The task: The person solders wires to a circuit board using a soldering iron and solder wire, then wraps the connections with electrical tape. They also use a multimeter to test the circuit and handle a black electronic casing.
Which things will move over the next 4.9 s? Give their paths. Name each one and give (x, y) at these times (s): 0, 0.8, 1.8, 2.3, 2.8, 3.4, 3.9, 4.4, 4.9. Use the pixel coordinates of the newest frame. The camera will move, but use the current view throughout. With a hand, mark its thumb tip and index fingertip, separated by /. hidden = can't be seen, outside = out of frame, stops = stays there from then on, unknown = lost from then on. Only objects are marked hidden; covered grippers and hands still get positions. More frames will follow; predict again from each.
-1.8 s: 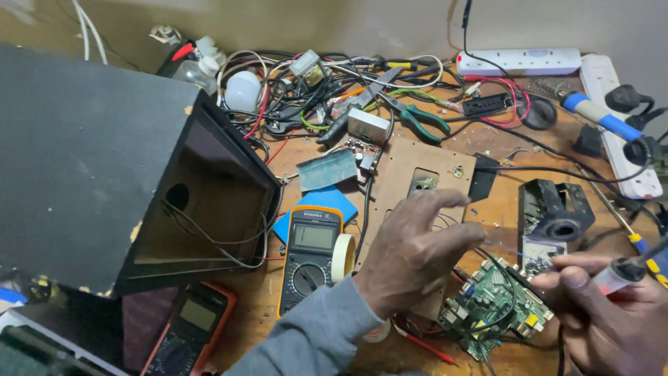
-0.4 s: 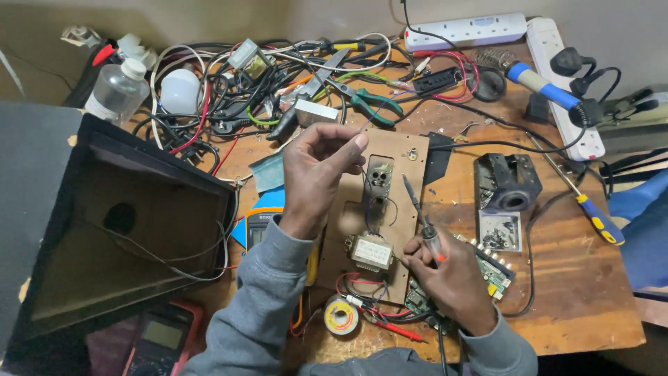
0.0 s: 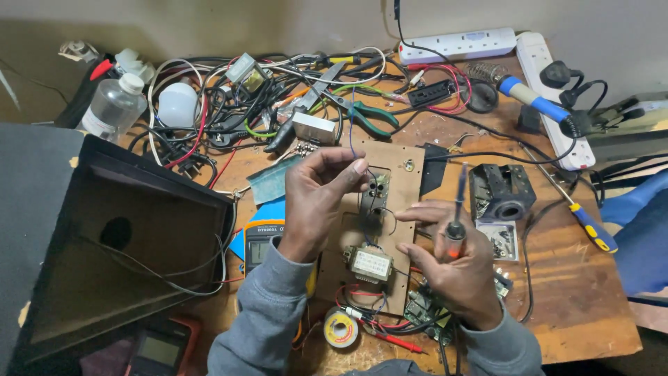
soldering iron with clear handle: (454, 232) (494, 179) (483, 207) (463, 208) (459, 198) (425, 221) (428, 221) (560, 281) (555, 276)
thin blue wire: (353, 148) (406, 155) (384, 193) (389, 202) (379, 211) (369, 221) (371, 218) (361, 197) (366, 208)
left hand: (363, 163)/(362, 156) (403, 190)/(396, 170) (378, 228)/(374, 207) (372, 227)/(370, 221) (375, 230)/(367, 219) (360, 222)/(365, 210) (361, 223)/(366, 212) (353, 224)/(351, 215) (354, 234)/(351, 222)
right hand: (404, 241)/(443, 261) (418, 186)/(457, 203) (426, 209)/(453, 223) (407, 217)/(434, 233) (405, 205)/(439, 215) (375, 232)/(404, 240) (379, 224)/(409, 242) (552, 284)/(561, 277) (550, 271)/(569, 265)

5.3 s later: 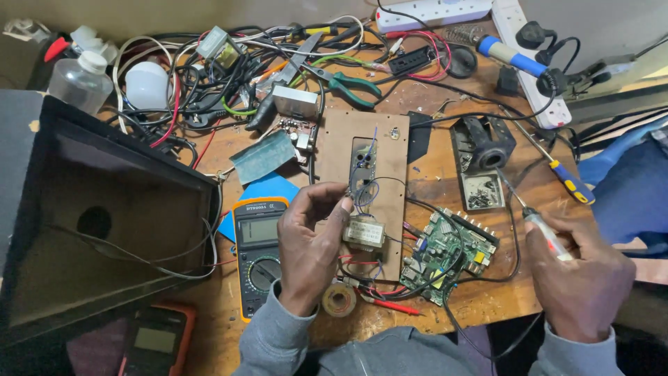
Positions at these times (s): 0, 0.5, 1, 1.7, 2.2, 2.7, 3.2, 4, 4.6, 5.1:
soldering iron with clear handle: (539, 225) (498, 195) (491, 197) stops
thin blue wire: (360, 170) (363, 185) (401, 213) stops
roll of cream tape: (292, 242) (292, 242) (292, 242) (322, 260) (359, 262) (349, 265) (346, 266) (347, 289) (324, 272) (326, 275)
left hand: (347, 202)/(345, 191) (346, 204)/(344, 183) (223, 243)/(229, 220) (289, 264)/(283, 232) (320, 275)/(309, 222) (358, 317)/(350, 299) (369, 307)/(366, 290) (355, 320)/(360, 304) (351, 300)/(344, 270) (352, 307)/(353, 289)
right hand: (533, 223)/(549, 217) (481, 203)/(505, 190) (378, 286)/(375, 275) (393, 275)/(390, 235) (374, 288)/(372, 235) (420, 250)/(407, 237) (379, 282)/(384, 264) (388, 290)/(387, 267) (381, 298)/(385, 286) (361, 295)/(359, 277)

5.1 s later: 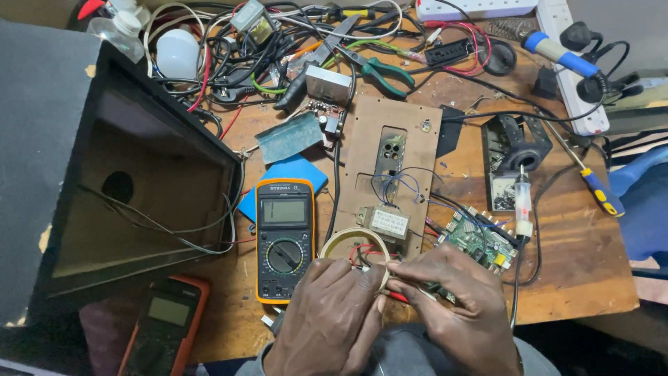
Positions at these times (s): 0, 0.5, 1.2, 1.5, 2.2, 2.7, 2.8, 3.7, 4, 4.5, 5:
thin blue wire: (444, 201) (444, 201) (450, 176) (454, 183) (449, 175) (441, 204) (441, 207) (446, 206) (453, 207) (450, 195) (441, 209)
roll of cream tape: (355, 259) (378, 264) (317, 207) stops
left hand: (385, 293)/(385, 275) (392, 284)/(391, 303) (409, 196)/(423, 172) (422, 190)/(426, 185) (428, 211)/(425, 201) (405, 200)/(407, 188) (402, 201)/(407, 194) (406, 219)/(395, 193) (408, 219)/(405, 213) (405, 227)/(418, 213) (402, 222)/(401, 207)
right hand: (392, 282)/(392, 263) (416, 308)/(407, 288) (428, 228)/(437, 220) (432, 216)/(441, 208) (427, 206)/(439, 199) (417, 212)/(423, 206) (415, 216)/(420, 207) (411, 225)/(417, 220) (416, 225)/(419, 220) (427, 218)/(432, 215) (418, 221)/(415, 223)

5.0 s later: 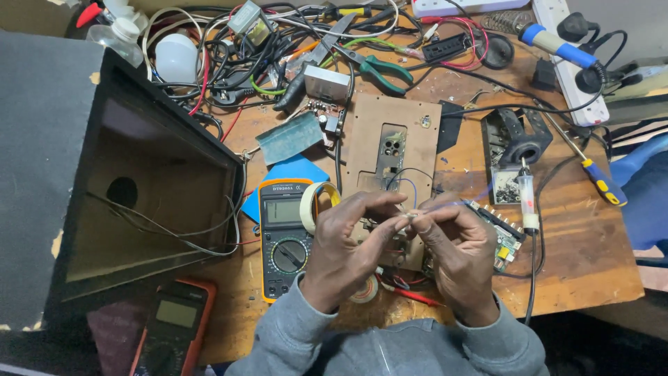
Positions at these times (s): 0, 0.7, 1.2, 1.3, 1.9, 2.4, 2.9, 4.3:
thin blue wire: (444, 206) (422, 193) (447, 212) (443, 230) (451, 232) (423, 190) stops
roll of cream tape: (319, 208) (319, 208) (319, 208) (319, 208) (343, 214) (352, 253) (359, 257) (333, 208)
left hand: (405, 220)/(404, 205) (395, 219)/(399, 206) (404, 238)/(412, 225) (381, 235)/(389, 213) (331, 243)/(331, 237) (368, 287)/(368, 282) (377, 288)/(375, 275) (412, 231)/(415, 198)
right hand: (421, 218)/(418, 221) (360, 313)/(375, 308) (411, 236)/(418, 217) (419, 230)/(423, 223) (436, 248)/(440, 242) (391, 252)/(391, 250) (399, 254)/(398, 255) (427, 276)/(425, 275)

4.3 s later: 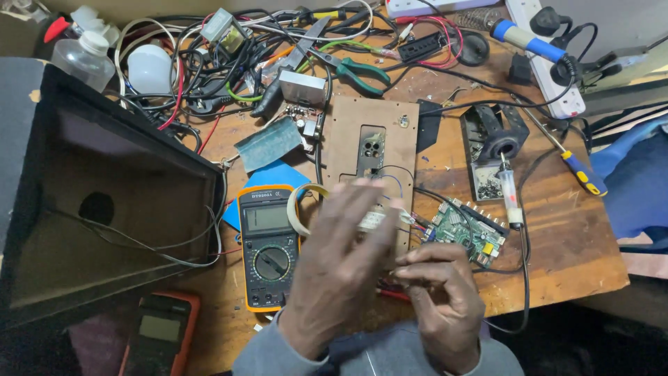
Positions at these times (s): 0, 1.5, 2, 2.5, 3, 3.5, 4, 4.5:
thin blue wire: (400, 191) (407, 204) (413, 216) (409, 220) (434, 209) (444, 212) (396, 188) (396, 188)
left hand: (384, 231)/(385, 198) (375, 224)/(377, 230) (378, 232)/(371, 220) (379, 231)/(357, 203) (332, 225)/(332, 216) (370, 289)/(367, 275) (361, 271)/(366, 263) (416, 263)/(409, 256)
right hand: (404, 276)/(402, 276) (388, 234)/(397, 229) (387, 240)/(423, 224) (388, 245)/(393, 239) (412, 215)/(426, 217) (418, 214)/(435, 196) (452, 213)/(455, 199) (467, 234)/(469, 211)

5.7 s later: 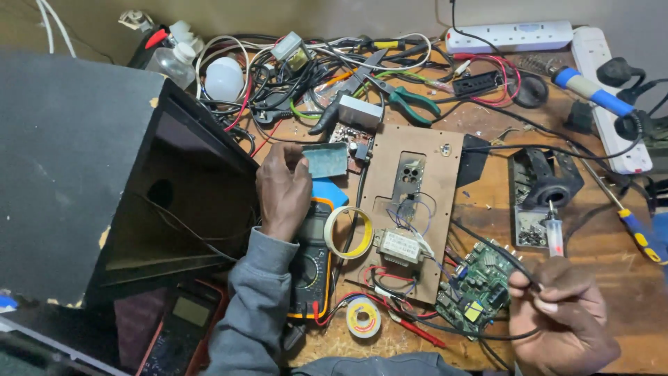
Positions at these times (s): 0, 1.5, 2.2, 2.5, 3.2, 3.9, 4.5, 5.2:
small circuit board with metal heatsink: (334, 157) (307, 176) (309, 176) (328, 186) stops
black power cord with plug: (527, 280) (343, 120) (436, 8) (405, 57) (479, 223) outside (657, 148) (661, 149)
left hand: (303, 159)/(301, 152) (299, 192)/(292, 177) (298, 198)/(288, 175) (355, 187)/(320, 138) (534, 240)/(517, 165) (367, 252)/(365, 209) (376, 252)/(377, 229) (371, 251)/(371, 231)
right hand: (553, 308)/(548, 300) (344, 124)/(341, 108) outside outside (538, 281)/(544, 251) outside outside (665, 161)/(663, 133)

